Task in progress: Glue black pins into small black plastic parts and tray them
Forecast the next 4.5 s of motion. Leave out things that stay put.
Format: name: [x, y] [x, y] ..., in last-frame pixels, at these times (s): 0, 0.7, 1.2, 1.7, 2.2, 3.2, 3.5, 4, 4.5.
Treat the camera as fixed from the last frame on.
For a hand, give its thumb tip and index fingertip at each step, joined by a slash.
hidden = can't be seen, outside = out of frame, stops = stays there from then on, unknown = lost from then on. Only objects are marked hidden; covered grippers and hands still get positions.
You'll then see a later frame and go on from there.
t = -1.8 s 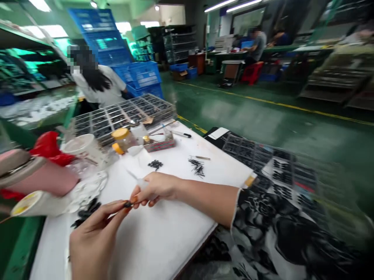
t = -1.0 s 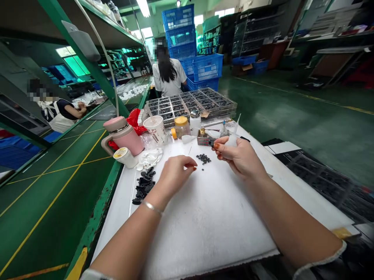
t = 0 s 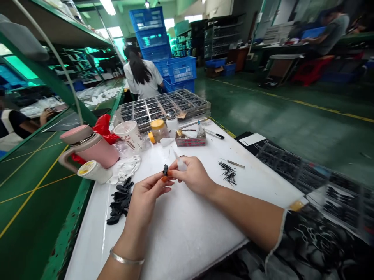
white glue bottle: [181, 164] [177, 174] [197, 138] [190, 154] [185, 161] [187, 158] [193, 147] [177, 173] [183, 167]
small black plastic part: [165, 170] [160, 173] [160, 175] [165, 178] [165, 180] [166, 179] [163, 178] [168, 185] [172, 177]
left hand: [169, 176]/[170, 172] [160, 178]/[160, 174] [159, 179]/[160, 176] [165, 182]/[166, 179] [165, 183]/[166, 180] [165, 183]/[167, 180] [161, 181]/[165, 179] [166, 186]/[167, 183] [165, 182]/[167, 178]
right hand: [171, 173]/[170, 172] [168, 177]/[163, 175] [191, 140]/[189, 131] [184, 160]/[186, 153] [177, 167]/[180, 162] [179, 163]/[183, 160] [188, 150]/[192, 143] [167, 183]/[169, 182] [170, 177]/[176, 177]

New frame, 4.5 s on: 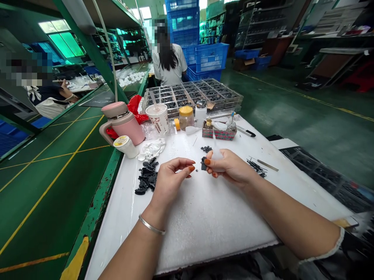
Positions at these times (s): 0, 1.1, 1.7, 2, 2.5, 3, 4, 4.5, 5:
white glue bottle: [217, 155] [218, 158] [217, 162] [216, 164] [216, 164] [214, 165] [210, 168] [212, 173] [241, 142]
small black plastic part: [204, 163] [202, 170] [201, 173] [201, 174] [201, 174] [202, 175] [205, 184] [207, 192] [208, 191]
left hand: [195, 167]/[195, 164] [192, 166]/[187, 166] [194, 169]/[191, 167] [196, 170]/[192, 169] [197, 171]/[192, 170] [198, 173]/[195, 173] [159, 150]/[160, 152] [159, 175]/[159, 173] [162, 178]/[160, 175]
right hand: [204, 163]/[207, 164] [201, 168]/[206, 172] [200, 172]/[205, 176] [199, 174]/[205, 177] [199, 173]/[206, 178] [200, 175]/[206, 180] [200, 181]/[205, 183] [207, 184]/[214, 182] [239, 151]/[234, 150]

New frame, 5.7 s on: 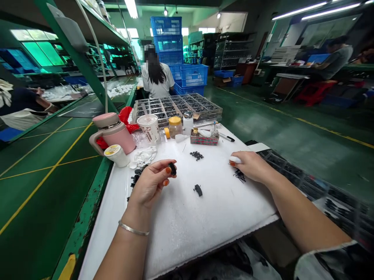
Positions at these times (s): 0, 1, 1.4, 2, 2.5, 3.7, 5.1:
white glue bottle: [235, 159] [187, 171] [183, 176] [190, 159] [189, 161] [203, 149] [206, 138]
left hand: [174, 167]/[174, 162] [174, 172]/[171, 163] [176, 169]/[175, 163] [177, 168]/[174, 162] [176, 168]/[174, 162] [182, 168]/[177, 168] [179, 168]/[174, 167]
right hand: [236, 164]/[233, 165] [187, 172]/[180, 172] [185, 173]/[179, 173] [176, 169]/[179, 170] [176, 166]/[179, 168] [194, 153]/[196, 151] [200, 143]/[205, 137]

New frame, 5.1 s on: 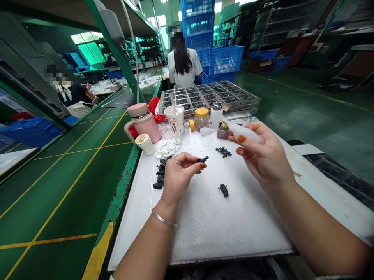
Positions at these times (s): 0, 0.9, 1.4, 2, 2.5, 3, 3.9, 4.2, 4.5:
white glue bottle: [244, 134] [224, 152] [220, 153] [272, 130] [262, 137] [239, 161] [235, 169] stops
small black plastic part: [203, 160] [208, 163] [206, 164] [252, 136] [241, 143] [219, 165] [217, 170] stops
left hand: [207, 164]/[200, 162] [208, 170]/[205, 156] [208, 170]/[205, 159] [218, 156]/[218, 157] [223, 157]/[223, 157] [208, 158]/[203, 157] [208, 160]/[201, 164] [212, 166]/[206, 159] [212, 162]/[206, 161]
right hand: [236, 139]/[242, 132] [210, 162]/[210, 158] [207, 164]/[209, 166] [257, 132]/[257, 138] [244, 137]/[243, 143] [223, 165]/[225, 170] [223, 171]/[225, 173] stops

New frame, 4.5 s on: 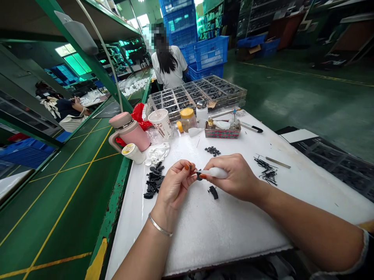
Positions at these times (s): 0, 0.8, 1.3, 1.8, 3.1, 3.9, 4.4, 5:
white glue bottle: [216, 173] [217, 171] [216, 163] [215, 163] [213, 163] [213, 164] [212, 164] [223, 170]
small black plastic part: [199, 176] [199, 175] [200, 176] [200, 177] [201, 177] [200, 179] [200, 179] [222, 186]
left hand: [194, 167]/[190, 167] [193, 168]/[191, 168] [197, 173]/[190, 164] [197, 175]/[190, 166] [200, 175]/[192, 168] [197, 172]/[193, 169] [199, 172]/[194, 171] [164, 159]/[163, 157]
right hand: [205, 175]/[207, 177] [204, 175]/[208, 178] [200, 174]/[208, 177] [200, 175]/[208, 179] [201, 174]/[209, 178] [200, 177]/[207, 179] [200, 175]/[207, 178] [221, 184]/[225, 185]

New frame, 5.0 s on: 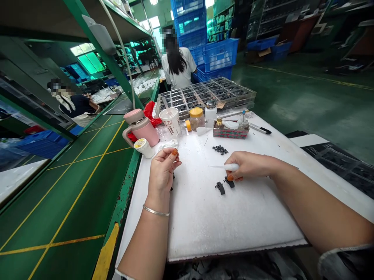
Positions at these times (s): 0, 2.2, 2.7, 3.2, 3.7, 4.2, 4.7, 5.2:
white glue bottle: [231, 167] hidden hidden hidden [225, 153] [222, 164] [213, 169] [218, 157]
left hand: [177, 152]/[175, 151] [199, 164]/[197, 159] [201, 166]/[203, 160] [198, 164]/[200, 154] [201, 164]/[199, 154] [203, 166]/[200, 160] [207, 169]/[205, 164] [204, 166]/[200, 162]

